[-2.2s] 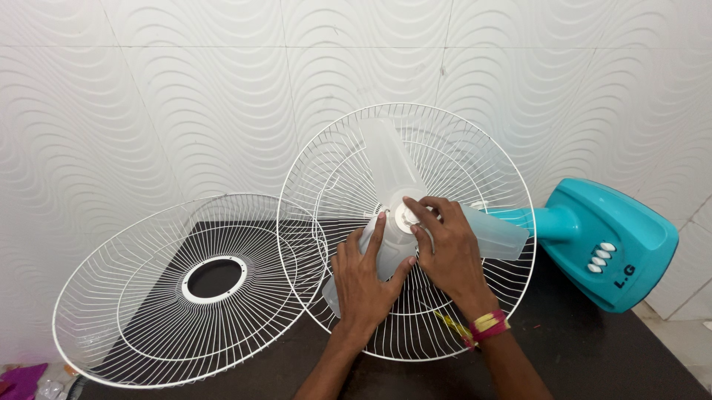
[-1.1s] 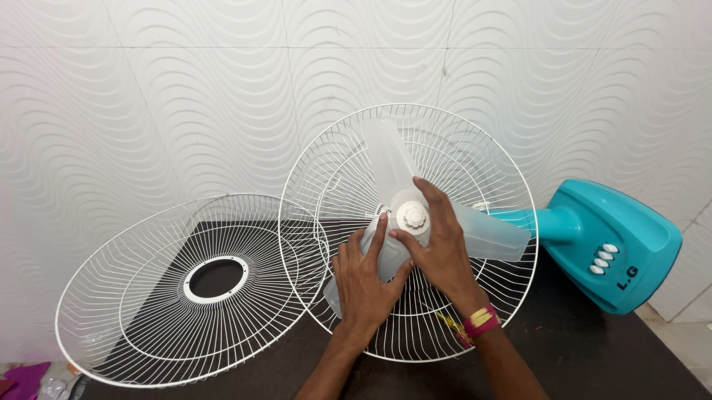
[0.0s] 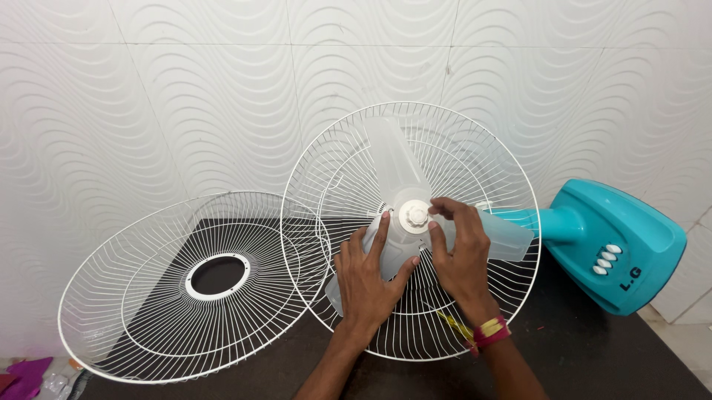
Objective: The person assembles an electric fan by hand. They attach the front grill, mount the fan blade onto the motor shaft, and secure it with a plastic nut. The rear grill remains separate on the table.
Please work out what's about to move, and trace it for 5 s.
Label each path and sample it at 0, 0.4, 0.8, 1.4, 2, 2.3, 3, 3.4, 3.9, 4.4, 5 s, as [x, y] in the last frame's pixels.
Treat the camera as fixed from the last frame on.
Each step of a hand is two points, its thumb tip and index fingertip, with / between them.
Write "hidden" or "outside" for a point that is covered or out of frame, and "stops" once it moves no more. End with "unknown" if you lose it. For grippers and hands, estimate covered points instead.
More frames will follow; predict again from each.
right hand: [429, 222]/[436, 203] [405, 228]/[416, 197] [418, 233]/[399, 208] [412, 225]/[414, 203] [406, 227]/[425, 197] [414, 228]/[413, 205] [401, 227]/[420, 205] [415, 232]/[400, 201] [402, 227]/[419, 207] [396, 235]/[413, 190] [407, 231]/[397, 202]

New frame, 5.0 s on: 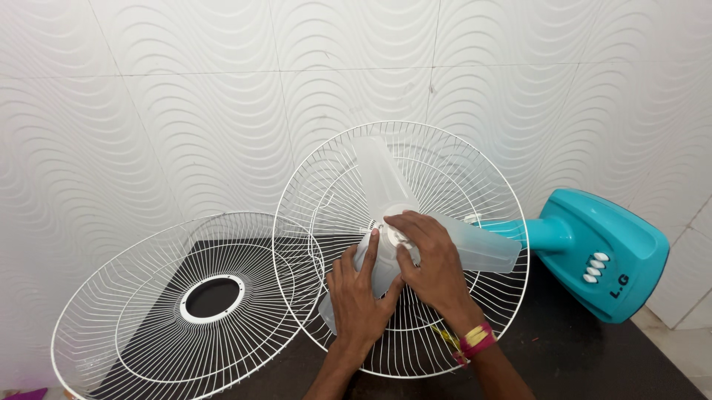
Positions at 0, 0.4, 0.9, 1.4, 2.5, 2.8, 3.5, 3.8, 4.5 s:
left hand: [406, 279]/[372, 234] [406, 278]/[373, 233] [406, 278]/[373, 232] [407, 277]/[373, 232] [406, 277]/[373, 232] [407, 278]/[373, 233] [408, 277]/[374, 232] [408, 275]/[374, 232] [378, 266]/[368, 261]
right hand: [398, 245]/[387, 217] [393, 239]/[405, 218] [400, 245]/[391, 230] [395, 241]/[405, 220] [396, 242]/[390, 217] [396, 238]/[402, 218] stops

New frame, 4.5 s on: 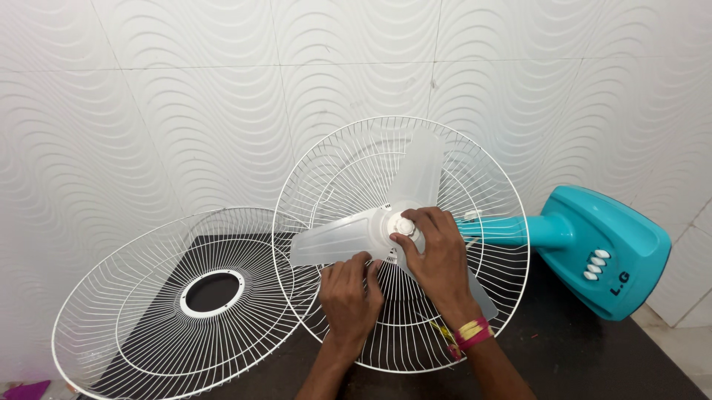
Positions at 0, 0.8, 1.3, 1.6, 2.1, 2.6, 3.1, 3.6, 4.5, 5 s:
left hand: [379, 262]/[368, 257] [419, 298]/[393, 262] [362, 272]/[338, 266] [344, 254]/[334, 258] [387, 276]/[359, 246] [386, 289]/[348, 249] [364, 264]/[328, 253] [394, 275]/[361, 242] [389, 292]/[366, 260] [356, 261]/[338, 271]
right hand: [394, 236]/[406, 215] [392, 230]/[413, 219] [397, 234]/[405, 216] [400, 238]/[404, 217] [391, 228]/[418, 225] [390, 227]/[409, 222] [391, 230]/[408, 217] [393, 214]/[419, 223] [395, 218]/[423, 235] [389, 220]/[423, 237]

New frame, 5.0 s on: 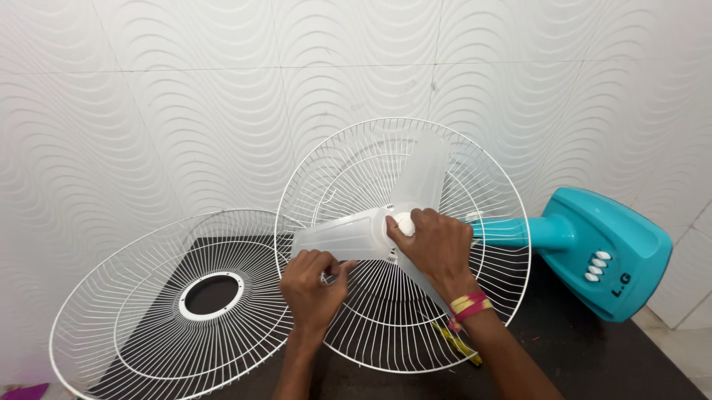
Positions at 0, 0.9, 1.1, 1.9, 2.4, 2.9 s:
left hand: [356, 262]/[338, 272] [418, 313]/[387, 271] [408, 312]/[387, 275] [353, 269]/[350, 277] [394, 280]/[385, 271] [408, 291]/[370, 247]

